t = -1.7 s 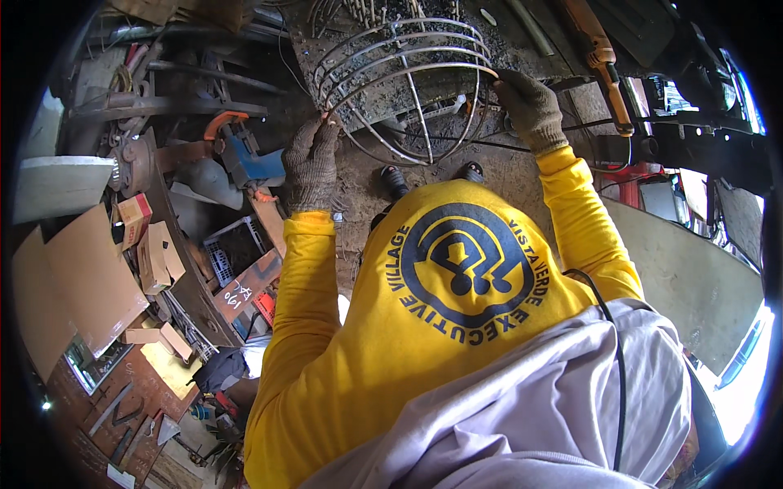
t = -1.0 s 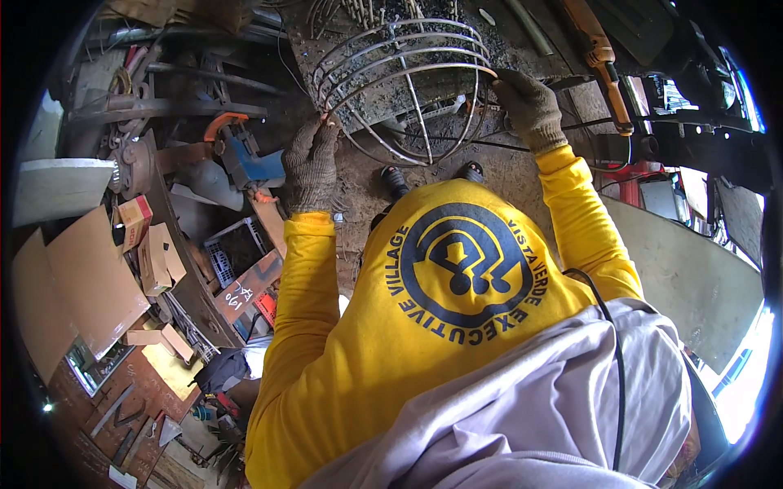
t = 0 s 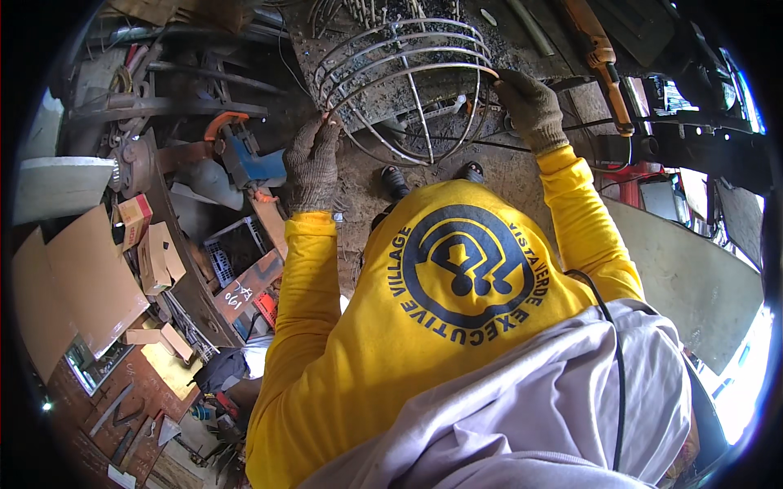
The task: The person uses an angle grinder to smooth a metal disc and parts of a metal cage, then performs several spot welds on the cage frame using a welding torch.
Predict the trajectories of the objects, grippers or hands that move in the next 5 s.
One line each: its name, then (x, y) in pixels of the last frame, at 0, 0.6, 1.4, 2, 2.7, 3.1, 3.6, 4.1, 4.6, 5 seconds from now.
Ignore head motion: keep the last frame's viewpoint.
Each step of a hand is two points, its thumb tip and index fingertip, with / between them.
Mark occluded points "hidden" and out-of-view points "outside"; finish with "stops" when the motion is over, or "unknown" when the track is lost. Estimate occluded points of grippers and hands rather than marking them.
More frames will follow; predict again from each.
right hand: (498, 86)/(496, 75) (499, 86)/(497, 77) (502, 90)/(500, 80) (503, 89)/(501, 79) (528, 83)/(508, 72) (502, 87)/(495, 79) stops

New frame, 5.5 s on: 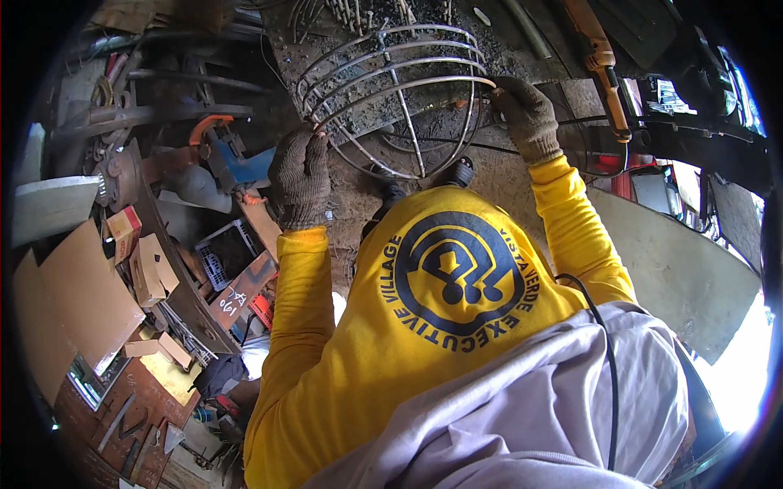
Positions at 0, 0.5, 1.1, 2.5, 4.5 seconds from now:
right hand: (497, 91)/(489, 88) (497, 91)/(490, 85) (525, 92)/(521, 79) (499, 95)/(497, 80) (667, 110)/(677, 117)

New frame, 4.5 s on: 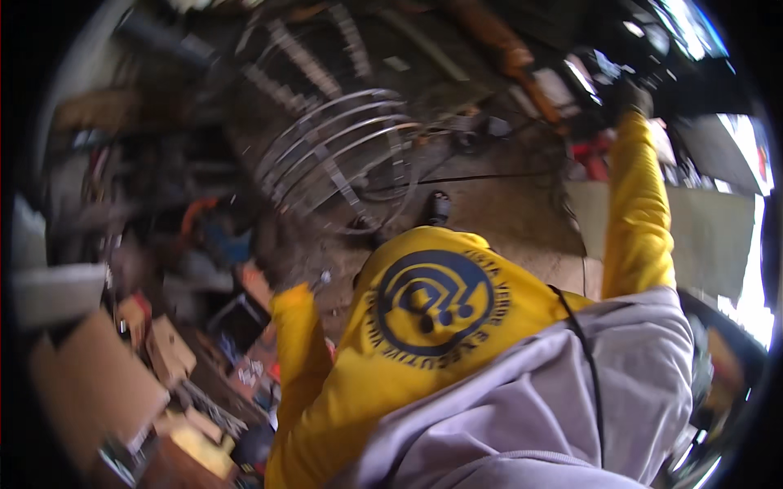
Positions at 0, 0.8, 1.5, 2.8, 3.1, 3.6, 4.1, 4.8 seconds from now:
welding electrode holder with electrode: (621, 76) (696, 69) (505, 43) (480, 61) (481, 62) (495, 55) (485, 62) (482, 65)
right hand: (603, 72)/(615, 73) (692, 99)/(678, 86) (547, 117)/(535, 66) (528, 127)/(509, 72) (526, 124)/(509, 79) (528, 118)/(514, 71) (523, 122)/(507, 75) (515, 125)/(503, 83)

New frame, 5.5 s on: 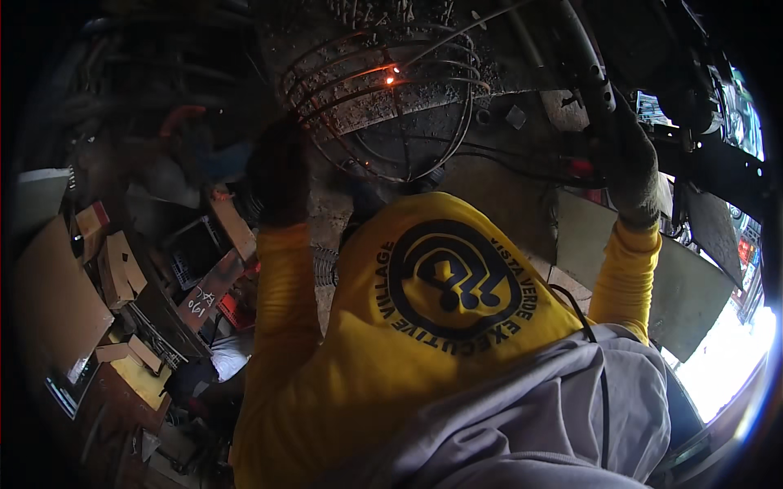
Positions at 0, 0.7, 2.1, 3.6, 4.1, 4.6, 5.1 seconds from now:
welding electrode holder with electrode: (590, 73) (584, 71) (599, 70) (570, 71) (598, 71) (576, 70) (565, 70)
right hand: (595, 139)/(602, 91) (591, 139)/(598, 91) (596, 133)/(604, 97) (579, 137)/(583, 95) (588, 126)/(595, 96) (575, 137)/(579, 100) (571, 139)/(574, 97)

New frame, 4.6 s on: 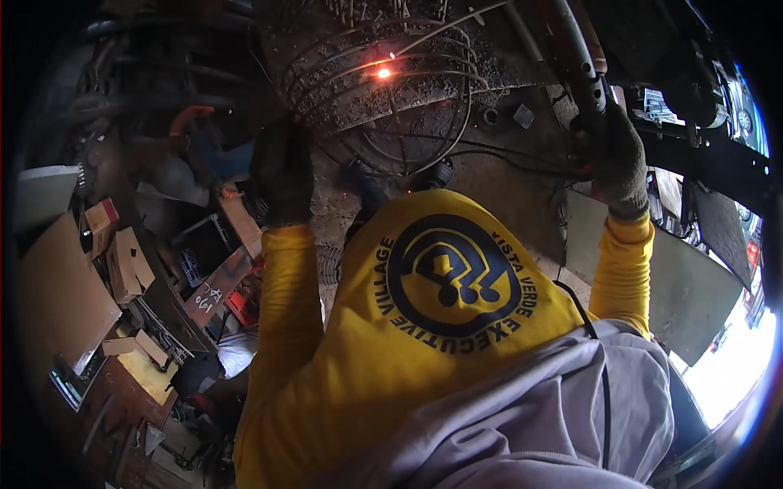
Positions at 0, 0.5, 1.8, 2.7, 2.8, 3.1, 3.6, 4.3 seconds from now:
curved metal rod: (387, 77) (382, 78) (370, 76) (385, 73) stops
left hand: (303, 130)/(294, 117) (301, 130)/(291, 116) (285, 137)/(268, 120) (338, 237)/(333, 234) (337, 238)/(331, 236) (333, 239)/(328, 237) (330, 256)/(326, 256) (339, 247)/(336, 247)
right hand: (581, 134)/(583, 97) (577, 137)/(578, 94) (587, 117)/(592, 91) (571, 134)/(578, 91) (572, 134)/(578, 91) (574, 131)/(578, 89) (573, 134)/(578, 103) (579, 126)/(586, 97)

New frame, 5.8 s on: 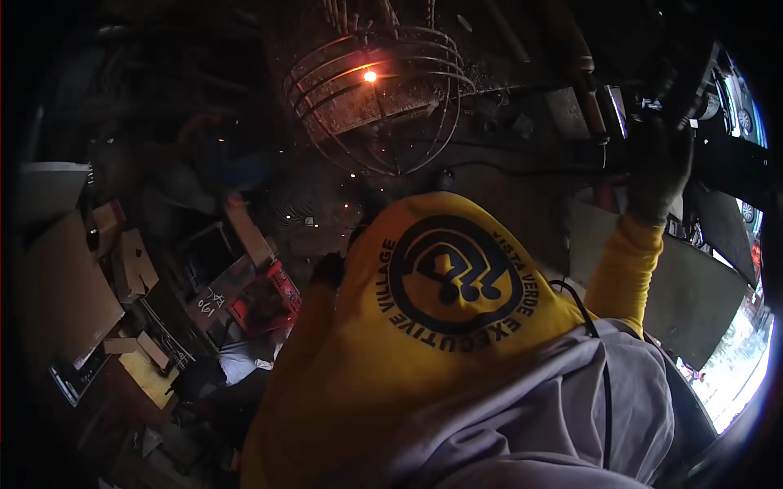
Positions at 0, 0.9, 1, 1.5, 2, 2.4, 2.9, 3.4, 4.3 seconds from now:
curved metal rod: (372, 79) (372, 79) (372, 79) (372, 79) (372, 79) (380, 84) (359, 91) (374, 86) (377, 87)
welding electrode holder with electrode: (688, 83) (712, 132) (709, 129) (685, 118) hidden hidden hidden hidden hidden
left hand: (342, 261)/(340, 260) (340, 248)/(337, 248) (341, 254)/(339, 254) (339, 250)/(338, 247) (285, 161)/(276, 152) (306, 140)/(296, 130) (298, 137)/(290, 129) (299, 136)/(291, 130) (282, 138)/(271, 126)
right hand: (646, 122)/(653, 110) (698, 126)/(712, 145) (689, 113)/(702, 132) (663, 107)/(683, 126) (543, 91)/(526, 87) (492, 84)/(451, 98) (478, 86)/(449, 91) (469, 92)/(449, 92) (488, 100)/(452, 102)

